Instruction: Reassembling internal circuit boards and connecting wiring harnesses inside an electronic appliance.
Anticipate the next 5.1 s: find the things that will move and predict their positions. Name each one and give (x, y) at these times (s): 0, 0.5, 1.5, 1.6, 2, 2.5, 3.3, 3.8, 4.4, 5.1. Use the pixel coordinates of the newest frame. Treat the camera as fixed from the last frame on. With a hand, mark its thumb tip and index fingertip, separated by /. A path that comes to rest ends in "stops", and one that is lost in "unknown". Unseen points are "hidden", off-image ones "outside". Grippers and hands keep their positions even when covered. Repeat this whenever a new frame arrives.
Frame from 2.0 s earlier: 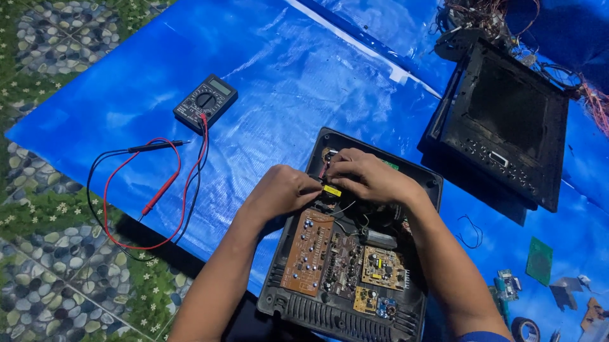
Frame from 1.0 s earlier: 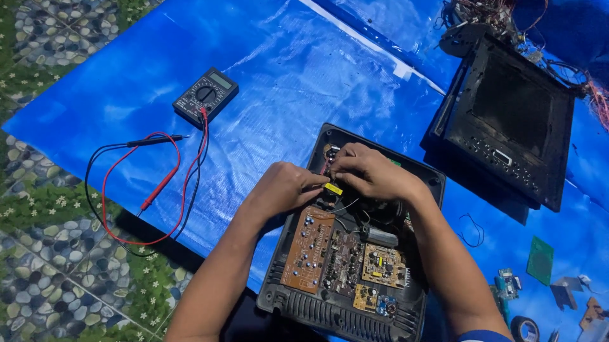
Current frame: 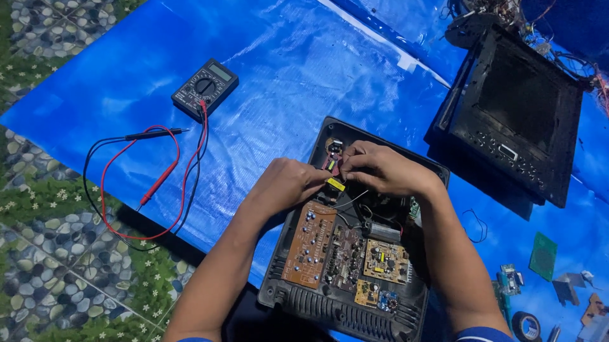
right hand: (349, 176)/(348, 179) (351, 174)/(350, 176) (347, 174)/(340, 171) (347, 174)/(339, 170) (348, 173)/(342, 172) (347, 174)/(341, 171) (340, 169)/(339, 169) (335, 169)/(336, 168) stops

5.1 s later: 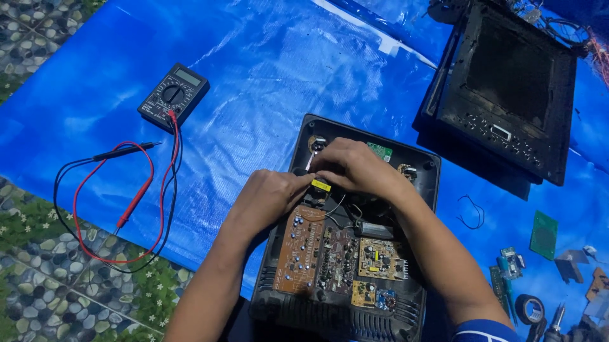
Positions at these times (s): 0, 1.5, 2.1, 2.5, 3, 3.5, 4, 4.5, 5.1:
small pink circuit board with yellow transformer: (321, 181) (318, 177) (316, 175) (316, 176) (316, 178) (311, 179) (308, 180) (308, 181) (313, 178)
left hand: (303, 187)/(314, 179) (276, 160)/(273, 147) stops
right hand: (320, 174)/(314, 167) (330, 174)/(332, 159) (325, 174)/(330, 166) (326, 172)/(326, 162) (324, 171)/(322, 160) (314, 192)/(314, 179) (314, 192)/(312, 182) (314, 193)/(310, 183) (324, 176)/(318, 150)

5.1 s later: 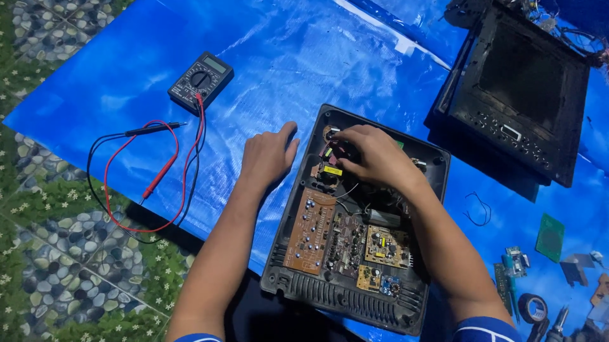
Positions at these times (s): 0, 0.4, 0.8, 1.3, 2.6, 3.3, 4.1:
right hand: (342, 162)/(337, 136) (343, 162)/(339, 133) (341, 161)/(338, 130) (341, 161)/(338, 129) (339, 163)/(336, 136) (337, 164)/(335, 138) (354, 140)/(348, 133)

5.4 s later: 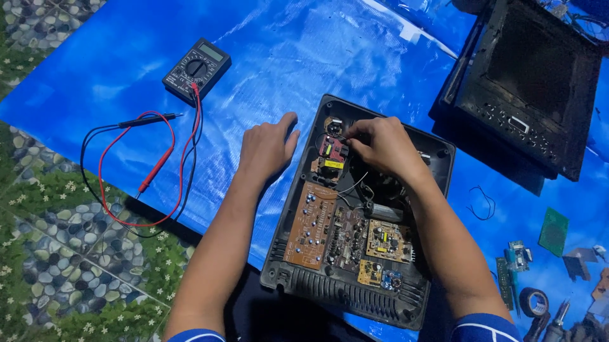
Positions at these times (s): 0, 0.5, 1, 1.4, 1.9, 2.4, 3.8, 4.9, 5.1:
left hand: (295, 133)/(292, 120) (295, 133)/(292, 120) (295, 133)/(293, 121) (294, 133)/(292, 120) (294, 132)/(293, 120) (294, 132)/(292, 120) (323, 149)/(322, 138) (324, 144)/(328, 150) (326, 143)/(329, 154)

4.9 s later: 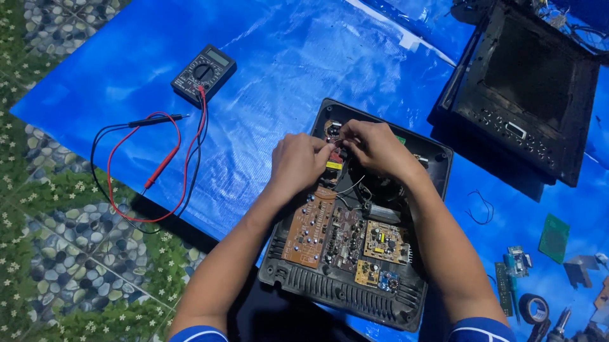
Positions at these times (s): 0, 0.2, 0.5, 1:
right hand: (349, 145)/(345, 141) (349, 143)/(346, 139) (350, 143)/(344, 132) (345, 157)/(343, 154)

